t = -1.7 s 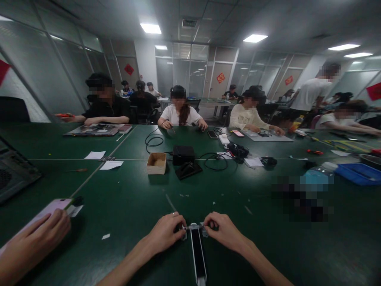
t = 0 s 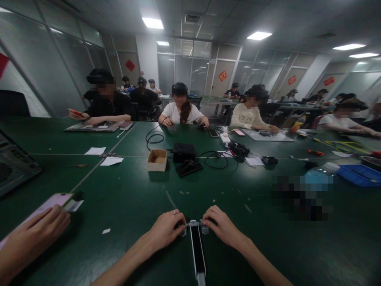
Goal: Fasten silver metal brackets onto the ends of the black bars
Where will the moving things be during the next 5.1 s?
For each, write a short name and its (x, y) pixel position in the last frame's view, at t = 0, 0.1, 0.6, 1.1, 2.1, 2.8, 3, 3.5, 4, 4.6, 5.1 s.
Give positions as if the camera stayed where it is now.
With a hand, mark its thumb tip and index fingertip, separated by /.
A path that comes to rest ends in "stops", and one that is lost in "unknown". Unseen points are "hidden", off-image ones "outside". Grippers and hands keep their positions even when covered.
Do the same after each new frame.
left hand: (184, 227)/(186, 227) (184, 227)/(186, 227) (184, 226)/(186, 227) (184, 227)/(185, 227) (184, 227)/(186, 227) (184, 227)/(185, 227) (184, 227)/(185, 227) (182, 225)/(182, 224) (194, 226)/(195, 229) (186, 224)/(187, 224) (183, 228)/(183, 228)
right hand: (204, 220)/(203, 223) (205, 220)/(203, 224) (205, 224)/(203, 224) (205, 224)/(203, 224) (206, 224)/(203, 223) (205, 223)/(202, 223) (205, 225)/(203, 224) (215, 205)/(213, 205) (196, 228)/(194, 229) (200, 229)/(196, 224) (207, 225)/(204, 225)

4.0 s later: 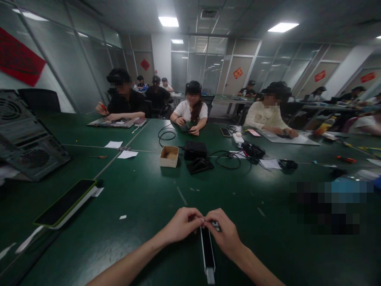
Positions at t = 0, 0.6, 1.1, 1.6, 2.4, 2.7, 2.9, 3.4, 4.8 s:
left hand: (204, 221)/(205, 224) (197, 218)/(197, 218) (193, 222)/(193, 222) (195, 221)/(194, 221) (192, 221)/(193, 219) (191, 217)/(193, 215) (191, 216)/(193, 216) (191, 216)/(193, 216) (193, 220)/(194, 221)
right hand: (206, 223)/(204, 223) (210, 224)/(206, 219) (217, 222)/(214, 221) stops

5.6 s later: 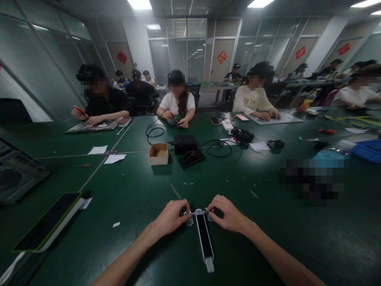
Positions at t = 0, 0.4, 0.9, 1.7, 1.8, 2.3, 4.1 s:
left hand: (190, 216)/(190, 215) (189, 217)/(190, 214) (190, 217)/(190, 213) (190, 217)/(191, 213) (190, 217)/(191, 213) (190, 219)/(192, 212) (189, 213)/(190, 206)
right hand: (212, 213)/(209, 213) (211, 213)/(209, 213) (212, 213)/(209, 213) (212, 213)/(210, 213) (212, 213)/(210, 213) (211, 213)/(209, 213) (276, 219)/(258, 175)

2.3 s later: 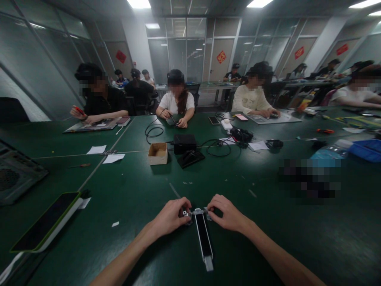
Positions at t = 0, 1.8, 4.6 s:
black bar with silver frame: (204, 235) (204, 234) (262, 164)
silver metal bracket: (189, 219) (189, 219) (251, 159)
left hand: (190, 218)/(191, 211) (189, 212)/(189, 205) (171, 193)/(172, 192)
right hand: (211, 212)/(208, 212) (274, 217)/(257, 174) (256, 159)/(254, 151)

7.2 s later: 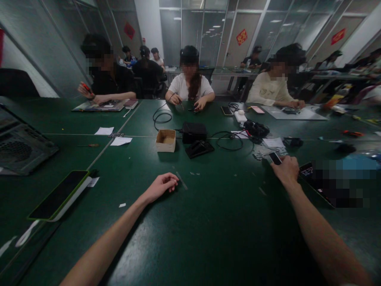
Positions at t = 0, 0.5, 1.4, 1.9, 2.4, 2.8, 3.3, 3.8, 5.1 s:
black bar with silver frame: (278, 163) (279, 163) (280, 164) (280, 165) (253, 183) (207, 211) (200, 222) (199, 224) (198, 220)
left hand: (178, 181)/(178, 181) (178, 181)/(179, 181) (178, 181)/(178, 182) (178, 181)/(178, 181) (177, 183)/(177, 183) (193, 206)/(192, 198) (191, 203)/(193, 203) stops
right hand: (272, 162)/(278, 158) (275, 163)/(280, 158) (277, 157)/(276, 160) (278, 160)/(276, 163) (251, 179)/(251, 178) (205, 214)/(202, 205) (208, 204)/(204, 204) (262, 158)/(273, 154) (247, 147)/(253, 144)

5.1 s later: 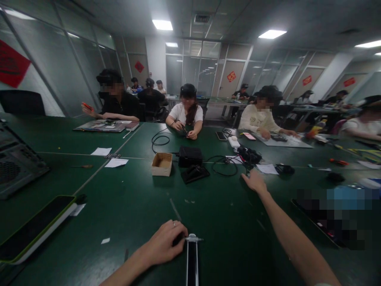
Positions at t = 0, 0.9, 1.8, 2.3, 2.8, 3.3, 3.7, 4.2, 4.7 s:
black bar with silver frame: (192, 263) (193, 270) stops
small metal nuts and washers: (274, 192) (274, 192) (274, 192) (224, 230) stops
right hand: (243, 174)/(248, 170) (209, 252)/(211, 220) (228, 192)/(228, 183) (233, 242)/(227, 222) (230, 235)/(226, 234) (231, 236)/(228, 237) (230, 235)/(229, 238) (233, 236)/(230, 236) (235, 233)/(231, 232)

